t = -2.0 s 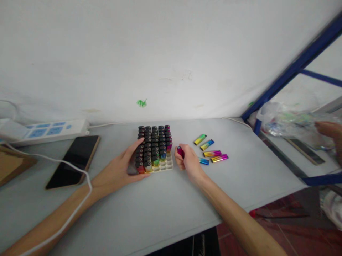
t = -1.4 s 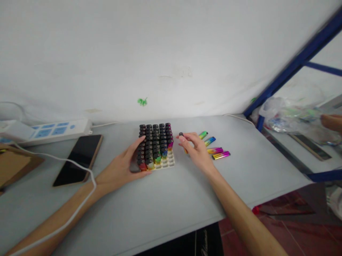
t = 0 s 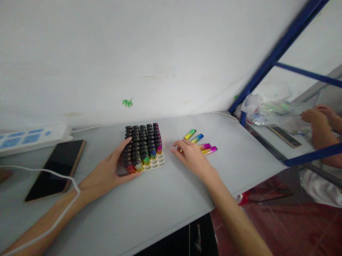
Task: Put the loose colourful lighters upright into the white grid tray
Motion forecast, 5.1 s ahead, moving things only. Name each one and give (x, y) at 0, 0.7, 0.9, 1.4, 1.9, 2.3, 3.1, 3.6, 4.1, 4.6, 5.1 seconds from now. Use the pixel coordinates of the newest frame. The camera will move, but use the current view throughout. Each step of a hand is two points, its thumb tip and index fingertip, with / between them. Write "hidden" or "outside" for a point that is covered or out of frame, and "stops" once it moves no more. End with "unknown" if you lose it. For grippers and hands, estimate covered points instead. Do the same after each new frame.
blue and gold lighter: (190, 153) (182, 147) (169, 144) (164, 148) (180, 157) stops
green and gold lighter: (189, 134) (189, 134) (189, 134) (189, 134) (189, 134) (189, 134) (178, 136) (179, 138) (162, 156) (148, 161) (147, 164)
right hand: (172, 150)/(172, 149) (184, 149)/(185, 145) (173, 142)/(174, 140) (164, 140)/(163, 146) (183, 145)/(184, 142) (187, 130)/(191, 126) (177, 124)/(179, 141) (177, 125)/(177, 143) (161, 149)/(164, 150) (145, 162)/(153, 165) (158, 167)/(163, 170)

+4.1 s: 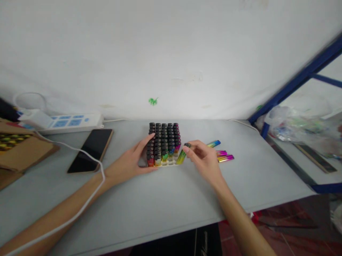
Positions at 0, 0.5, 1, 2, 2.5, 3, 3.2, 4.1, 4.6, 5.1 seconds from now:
blue and gold lighter: (206, 157) (206, 157) (206, 157) (198, 149) (198, 143) (196, 141) (191, 149) (173, 157) stops
green and gold lighter: (183, 154) (167, 157) (165, 160) stops
right hand: (181, 148)/(182, 149) (165, 158)/(171, 161) (175, 164)/(179, 168) (190, 149)/(191, 152) (190, 136)/(194, 151) (190, 139)/(188, 143) (187, 142)/(192, 151) (169, 157)/(174, 159) (214, 140)/(220, 140) (208, 150)/(216, 143)

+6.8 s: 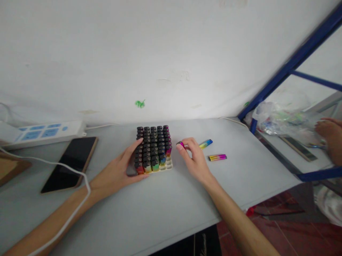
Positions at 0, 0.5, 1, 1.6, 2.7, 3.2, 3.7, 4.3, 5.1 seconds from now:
pink and gold lighter: (181, 146) (172, 155) stops
blue and gold lighter: (206, 144) (206, 144) (206, 144) (197, 135) (192, 148) (190, 151) (186, 146) (166, 161) (163, 165)
right hand: (178, 145)/(179, 151) (171, 153)/(172, 156) (187, 149)/(187, 150) (190, 130)/(193, 137) (183, 145)/(190, 157) (180, 146)/(185, 159) (179, 145)/(179, 151) (169, 165)/(168, 166) (215, 151)/(220, 149)

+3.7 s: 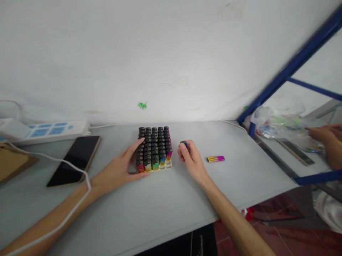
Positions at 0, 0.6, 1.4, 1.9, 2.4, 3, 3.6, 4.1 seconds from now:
blue and gold lighter: (185, 146) (165, 160) (163, 164) stops
pink and gold lighter: (216, 159) (216, 159) (216, 157) (184, 142) (184, 147) (184, 146) (178, 153) (172, 155)
right hand: (179, 145)/(179, 151) (168, 163)/(167, 165) (214, 152)/(218, 150) (180, 137)/(180, 141) (182, 136)/(182, 153) (183, 135)/(181, 149) (175, 148)/(178, 150) (169, 157)/(171, 156)

